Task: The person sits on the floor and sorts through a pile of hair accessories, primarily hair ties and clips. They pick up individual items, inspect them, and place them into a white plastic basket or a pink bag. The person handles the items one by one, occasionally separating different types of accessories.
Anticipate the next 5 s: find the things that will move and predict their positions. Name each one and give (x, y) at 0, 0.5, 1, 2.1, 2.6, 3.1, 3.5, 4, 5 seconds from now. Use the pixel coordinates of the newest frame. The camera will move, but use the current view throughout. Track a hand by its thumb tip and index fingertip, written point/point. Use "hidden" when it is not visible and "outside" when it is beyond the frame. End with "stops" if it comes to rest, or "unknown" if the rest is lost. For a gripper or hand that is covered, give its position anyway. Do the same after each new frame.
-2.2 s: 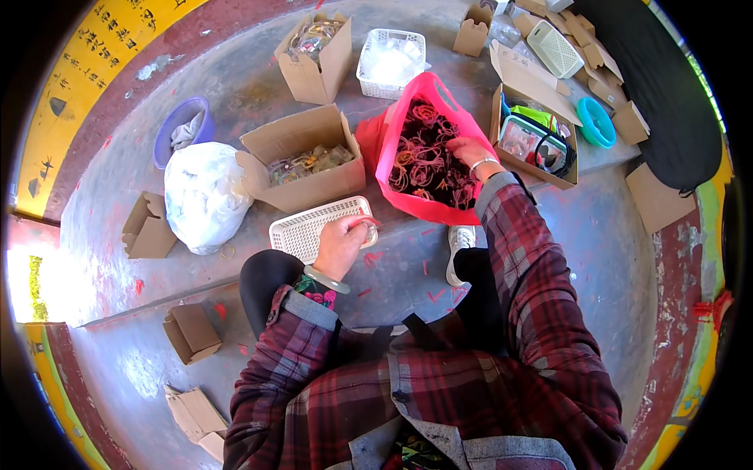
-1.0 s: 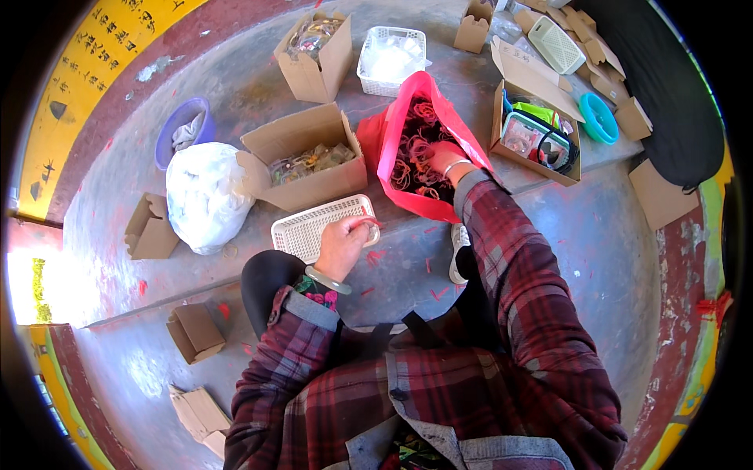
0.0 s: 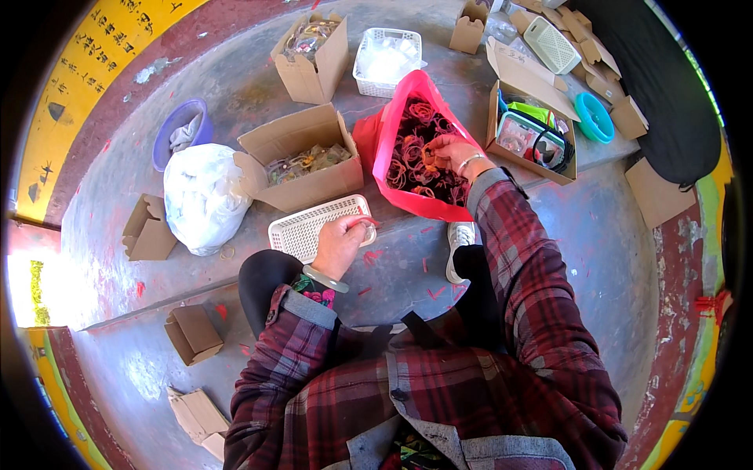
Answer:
yellow-brown cord bracelet with gold charm: hidden hidden hidden (410, 204) (398, 204) (394, 203) (377, 225) (381, 225) (389, 239)
small clear plastic pouch with red strip: (367, 227) (366, 227) hidden (366, 222) (367, 222) (369, 221) (370, 224) (376, 227) (385, 235)
right hand: (436, 153)/(429, 146) (422, 161)/(417, 157) (422, 166)/(421, 160) (407, 200)/(398, 200) (402, 197)/(390, 203) (398, 203)/(395, 204) (385, 222)/(390, 218) (391, 221)/(398, 223) (392, 235)/(390, 231)

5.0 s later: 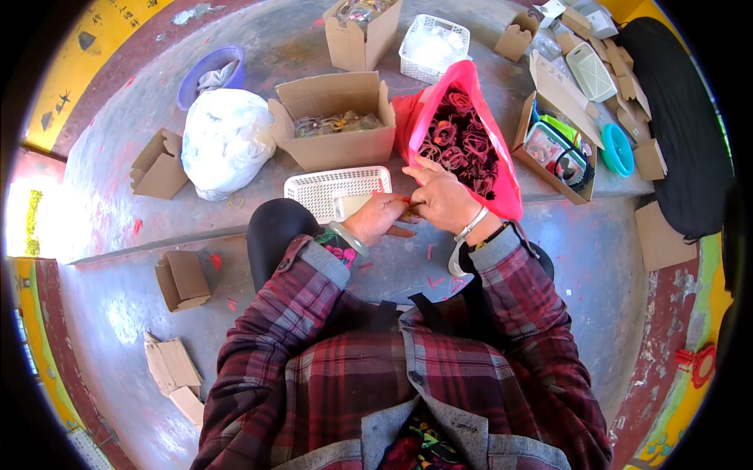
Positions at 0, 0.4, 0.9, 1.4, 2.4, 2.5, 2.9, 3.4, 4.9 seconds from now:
right hand: (415, 208)/(413, 205) (425, 207)/(411, 194) (426, 220)/(409, 204) (426, 201)/(419, 193) (420, 202)/(416, 197) (420, 205)/(416, 200) (418, 207)/(414, 201) (420, 196)/(423, 195) (417, 205)/(414, 194)

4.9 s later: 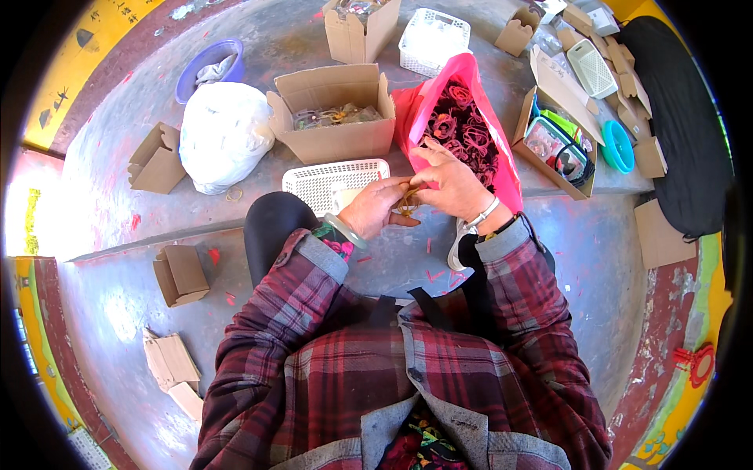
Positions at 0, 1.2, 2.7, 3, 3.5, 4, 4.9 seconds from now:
yellow-brown cord bracelet with gold charm: (407, 201) (410, 204) (410, 183) (408, 182) (404, 180) (407, 187) (394, 177)
small clear plastic pouch with red strip: (407, 199) (410, 195) (409, 175) (407, 174) (400, 172) (403, 177) (391, 167)
left hand: (406, 185)/(421, 187) (408, 182)/(420, 182) (397, 171)/(405, 168) (393, 169)/(402, 169) (390, 170)/(397, 170) (394, 167)/(404, 165) (377, 160)/(386, 162)
right hand: (417, 197)/(414, 186) (418, 194)/(411, 190) (413, 168)/(412, 169) (414, 164)/(411, 168) (412, 170)/(411, 169) (413, 170)/(412, 170) (403, 186)/(407, 190)

